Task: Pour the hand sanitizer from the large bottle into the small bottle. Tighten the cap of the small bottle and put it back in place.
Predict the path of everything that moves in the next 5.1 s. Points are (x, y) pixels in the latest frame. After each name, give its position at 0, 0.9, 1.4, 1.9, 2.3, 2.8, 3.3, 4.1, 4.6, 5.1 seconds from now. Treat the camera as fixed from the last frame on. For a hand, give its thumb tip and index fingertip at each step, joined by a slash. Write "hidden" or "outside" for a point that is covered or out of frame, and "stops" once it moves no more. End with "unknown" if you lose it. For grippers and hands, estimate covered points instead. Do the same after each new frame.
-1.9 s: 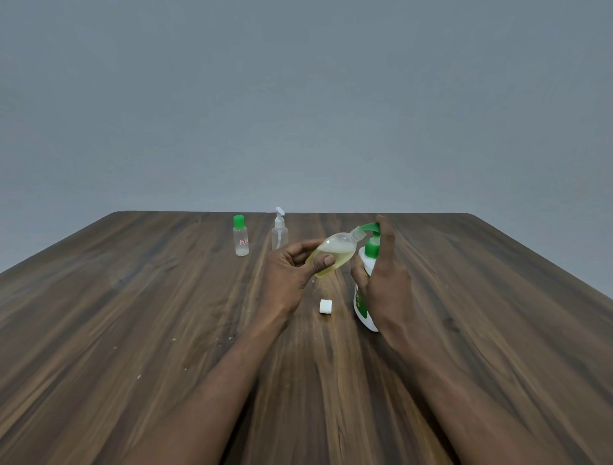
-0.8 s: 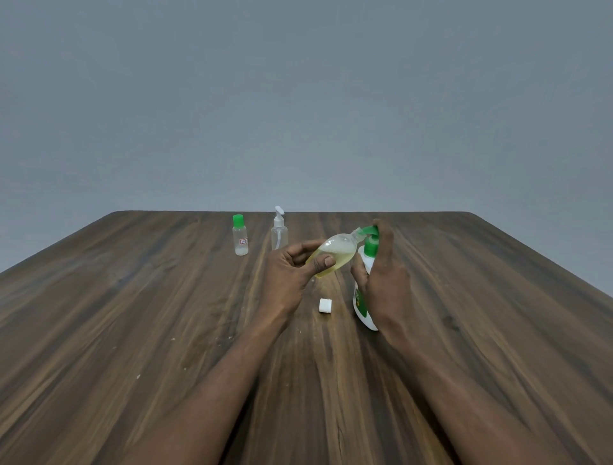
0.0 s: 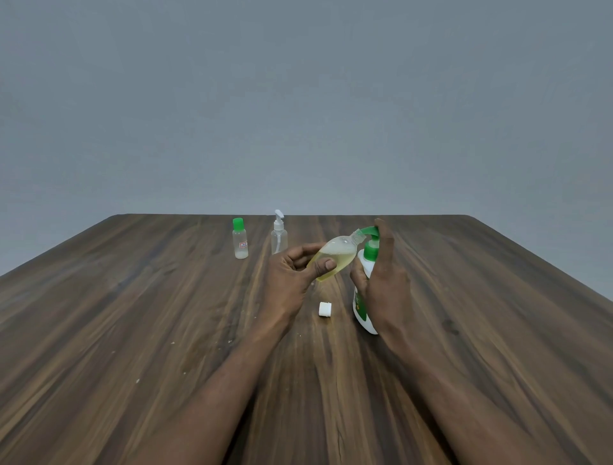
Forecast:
small oval bottle of yellow liquid: (335, 256) (341, 260) (337, 263) (337, 267) (328, 267) (316, 271) (296, 285) (311, 296) stops
large white and green Dettol pump bottle: (366, 290) (366, 290) (368, 288) (369, 287) (413, 278) (432, 276) (430, 269) stops
small white screw cap: (325, 309) (325, 309) (325, 309) (325, 309) (325, 309) (325, 309) (325, 307) (311, 262) (309, 270) (313, 266)
left hand: (333, 259)/(327, 241) (341, 266)/(332, 242) (339, 266)/(333, 249) (338, 276)/(332, 258) (329, 276)/(323, 253) (318, 279)/(313, 264) (300, 293)/(294, 278) (313, 306)/(309, 290) (314, 306)/(311, 288) (317, 308)/(315, 292)
right hand: (353, 253)/(377, 222) (349, 257)/(383, 218) (349, 264)/(389, 214) (356, 276)/(376, 255) (404, 272)/(413, 265) (418, 273)/(444, 252) (322, 306)/(318, 288) (318, 262)/(303, 256) (291, 263)/(325, 267) (311, 274)/(315, 268)

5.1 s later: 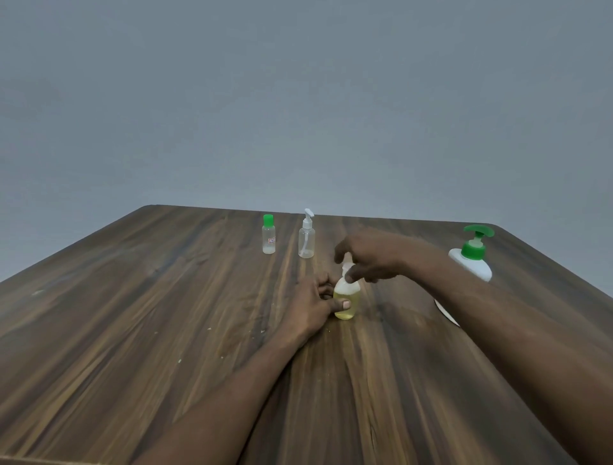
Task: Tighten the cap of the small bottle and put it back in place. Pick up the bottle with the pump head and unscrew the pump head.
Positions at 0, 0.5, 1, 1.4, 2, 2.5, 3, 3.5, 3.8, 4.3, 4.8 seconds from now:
small oval bottle of yellow liquid: (347, 295) (346, 296) (354, 239) stops
small white screw cap: (348, 266) (348, 269) (359, 218) (352, 217) stops
small clear round dispenser bottle: (306, 243) (306, 243) (306, 243) (306, 243) (306, 243) (306, 242) (336, 294) (338, 301) stops
white pump head with tube: (307, 221) (307, 221) (307, 221) (307, 221) (307, 221) (306, 221) (339, 262) (344, 269) stops
left hand: (346, 306)/(345, 290) (346, 306)/(341, 291) (304, 287)/(300, 273) (306, 285)/(304, 272) (300, 280)/(298, 267) (303, 276)/(294, 269) (347, 299)/(335, 279) (349, 308)/(337, 290) (347, 306)/(337, 288) stops
right hand: (344, 273)/(347, 267) (343, 270)/(343, 265) (359, 219)/(356, 215) (355, 217)/(352, 213) (350, 194)/(351, 187) (302, 235)/(313, 236) (328, 281)/(337, 280) (337, 271)/(344, 271) (342, 278)/(354, 246) (332, 275)/(361, 235) (338, 274)/(347, 252)

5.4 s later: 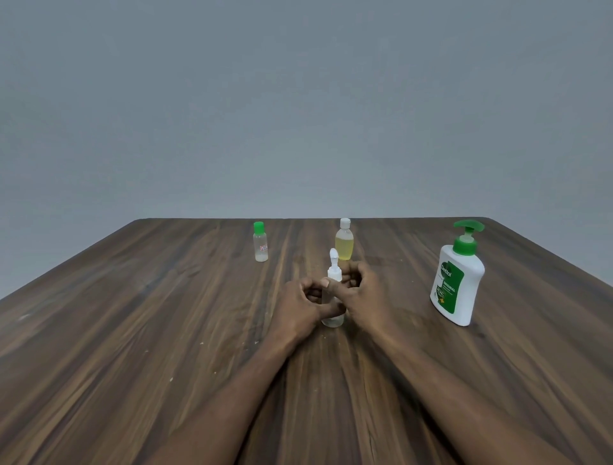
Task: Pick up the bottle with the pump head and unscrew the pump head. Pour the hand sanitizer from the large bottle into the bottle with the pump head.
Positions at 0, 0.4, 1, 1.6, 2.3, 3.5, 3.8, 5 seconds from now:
large white and green Dettol pump bottle: (458, 281) (458, 281) (458, 281) (458, 281) (458, 281) (389, 285) stops
small clear round dispenser bottle: (333, 307) (333, 303) (325, 296) (323, 294) (310, 277) (335, 267) (347, 254) (358, 251)
white pump head with tube: (334, 273) (364, 207) (351, 292) (356, 295) (343, 305) stops
left hand: (343, 306)/(334, 290) (343, 310)/(332, 291) (334, 303)/(324, 284) (333, 300)/(325, 279) (321, 282)/(312, 263) (344, 275)/(340, 248) (351, 262)/(342, 241) (360, 266)/(353, 240)
right hand: (321, 279)/(333, 272) (361, 213)/(359, 211) (346, 288)/(359, 294) (342, 284)/(367, 287) (334, 273)/(352, 284) (370, 263)/(395, 217) (367, 264)/(388, 220) (372, 264)/(399, 226)

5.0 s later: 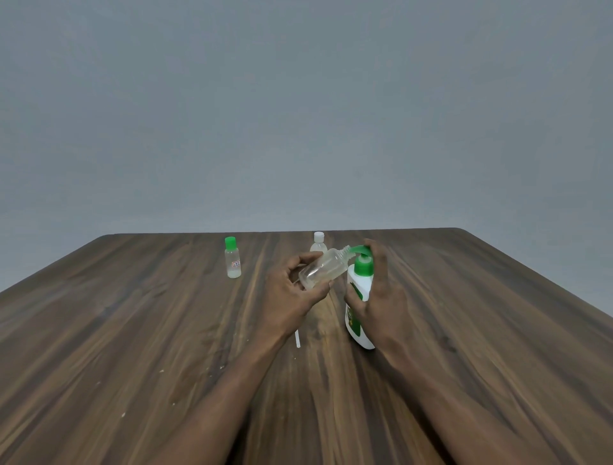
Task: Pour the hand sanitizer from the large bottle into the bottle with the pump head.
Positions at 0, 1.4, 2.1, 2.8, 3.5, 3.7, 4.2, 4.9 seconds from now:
left hand: (329, 283)/(321, 256) (320, 286)/(308, 253) (321, 290)/(311, 259) (321, 291)/(310, 264) stops
right hand: (341, 280)/(367, 241) (343, 281)/(368, 239) (346, 282)/(368, 241) (342, 279)/(368, 241) (347, 268)/(367, 235) (341, 275)/(370, 236) (336, 282)/(365, 243) (336, 281)/(365, 245)

